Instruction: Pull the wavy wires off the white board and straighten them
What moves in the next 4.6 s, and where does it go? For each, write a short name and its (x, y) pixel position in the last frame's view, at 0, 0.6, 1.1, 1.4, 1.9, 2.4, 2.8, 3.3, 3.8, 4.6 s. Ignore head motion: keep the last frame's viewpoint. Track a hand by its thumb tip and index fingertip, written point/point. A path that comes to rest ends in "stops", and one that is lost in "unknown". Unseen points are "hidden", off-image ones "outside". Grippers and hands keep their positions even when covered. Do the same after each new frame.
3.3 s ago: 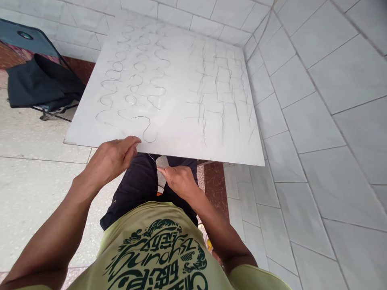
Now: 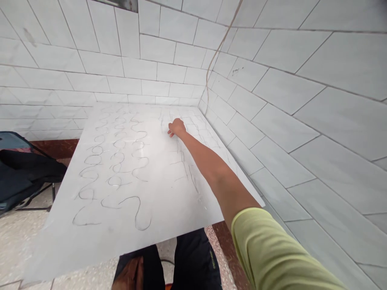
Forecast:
thin wavy metal wire: (140, 140) (140, 140) (139, 139) (141, 133) (145, 146) (143, 198) (148, 199) (143, 232) (147, 233) (148, 238)
left hand: (138, 268)/(143, 260) (143, 268)/(146, 262) (140, 267)/(143, 261) (141, 268)/(144, 262) (152, 288)/(157, 280) (126, 251)/(139, 239) (129, 262)/(135, 263) (135, 263)/(137, 273) (148, 268)/(151, 270) (150, 286)/(158, 280)
right hand: (171, 127)/(170, 128) (151, 137)/(151, 137) (141, 136)/(141, 135) (144, 125)/(144, 128) (151, 133)/(152, 137) (155, 205)/(156, 207) (161, 228)/(160, 223) (157, 247)/(144, 253) (157, 244)/(150, 245) (165, 234)/(153, 234)

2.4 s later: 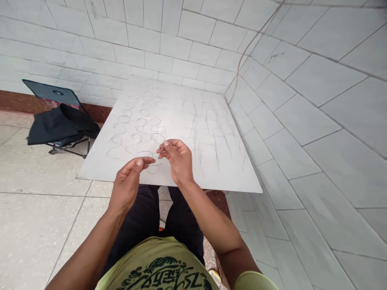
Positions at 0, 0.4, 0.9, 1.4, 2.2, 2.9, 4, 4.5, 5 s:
thin wavy metal wire: (157, 148) (159, 151) (151, 174) (154, 175) (155, 179) (155, 174) (151, 177) (149, 180) (152, 176)
left hand: (142, 160)/(150, 161) (143, 166)/(146, 171) (146, 172)/(146, 179) (153, 178)/(154, 183) (152, 192)/(157, 193) (155, 178)/(158, 176) (139, 175)/(139, 179) unknown
right hand: (165, 142)/(165, 145) (166, 160)/(166, 157) (161, 173)/(151, 174) (161, 170)/(156, 172) (168, 168)/(159, 167) (161, 174)/(154, 172) (160, 181)/(163, 184) (163, 193)/(157, 183) (158, 185)/(154, 175)

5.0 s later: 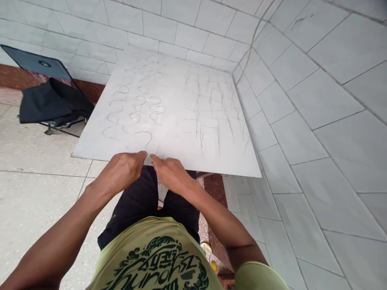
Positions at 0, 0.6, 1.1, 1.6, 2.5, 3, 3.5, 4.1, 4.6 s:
thin wavy metal wire: (149, 156) (148, 157) (157, 161) (153, 160) (155, 161) (158, 166) (162, 165) (182, 156) (182, 170)
left hand: (140, 161)/(139, 167) (140, 160)/(141, 164) (137, 153)/(139, 153) unknown
right hand: (155, 166)/(151, 156) (154, 167)/(149, 155) (170, 164)/(165, 160) (163, 172)/(159, 171) (165, 174)/(163, 169) (164, 175)/(166, 171) (167, 167)/(168, 174) (182, 157)/(182, 164) (180, 163)/(179, 171)

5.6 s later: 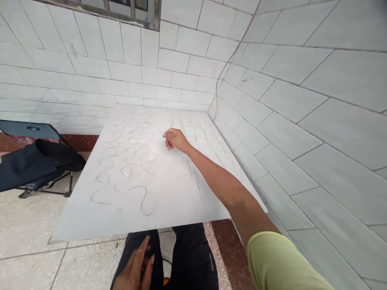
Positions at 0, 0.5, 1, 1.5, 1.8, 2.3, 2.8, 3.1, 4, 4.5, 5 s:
thin wavy metal wire: (166, 140) (172, 131) stops
thin wavy metal wire: (147, 164) (147, 164) (147, 164) (147, 164) (153, 162) (154, 186) (156, 199) (149, 213) (149, 235) (153, 234) (155, 237)
right hand: (165, 136)/(165, 138) (174, 131)/(172, 132) (177, 129)/(177, 132) (156, 157)/(156, 155) (157, 154)/(157, 156) (162, 170)/(162, 174) (163, 191)/(163, 192) (158, 221)/(150, 215) (159, 232)/(151, 238) (163, 223)/(155, 226) (163, 226)/(155, 231)

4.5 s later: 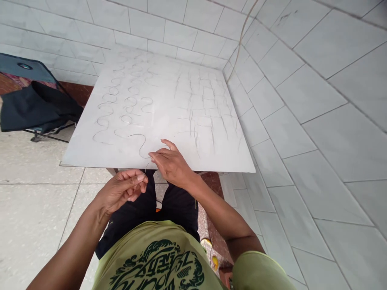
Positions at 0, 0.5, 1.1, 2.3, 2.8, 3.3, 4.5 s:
left hand: (146, 176)/(146, 182) (147, 181)/(147, 186) (137, 175)/(140, 166) (134, 166)/(138, 159) (132, 164)/(135, 156) (130, 164)/(133, 157) (138, 170)/(143, 166)
right hand: (156, 158)/(149, 161) (156, 160)/(148, 165) (158, 161)/(150, 165) (164, 169)/(155, 168) (156, 171)/(158, 172) (165, 178)/(154, 166) (157, 175)/(147, 162)

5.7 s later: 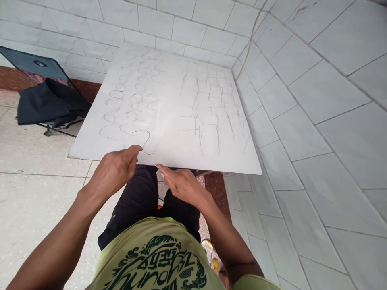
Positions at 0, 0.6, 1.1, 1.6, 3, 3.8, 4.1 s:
thin wavy metal wire: (151, 159) (157, 154) (160, 144) (162, 148) (165, 148) (177, 142) (192, 121)
left hand: (138, 157)/(143, 152) (138, 140)/(144, 144) (151, 151)/(149, 138) (145, 150)/(150, 140) (147, 147)/(156, 140) (158, 142)/(156, 131) (157, 142)/(157, 128)
right hand: (165, 177)/(157, 166) (172, 172)/(166, 164) (175, 172)/(168, 166) (171, 173)/(164, 170) (175, 174)/(167, 176) (184, 166)/(175, 170) (190, 130)/(183, 137)

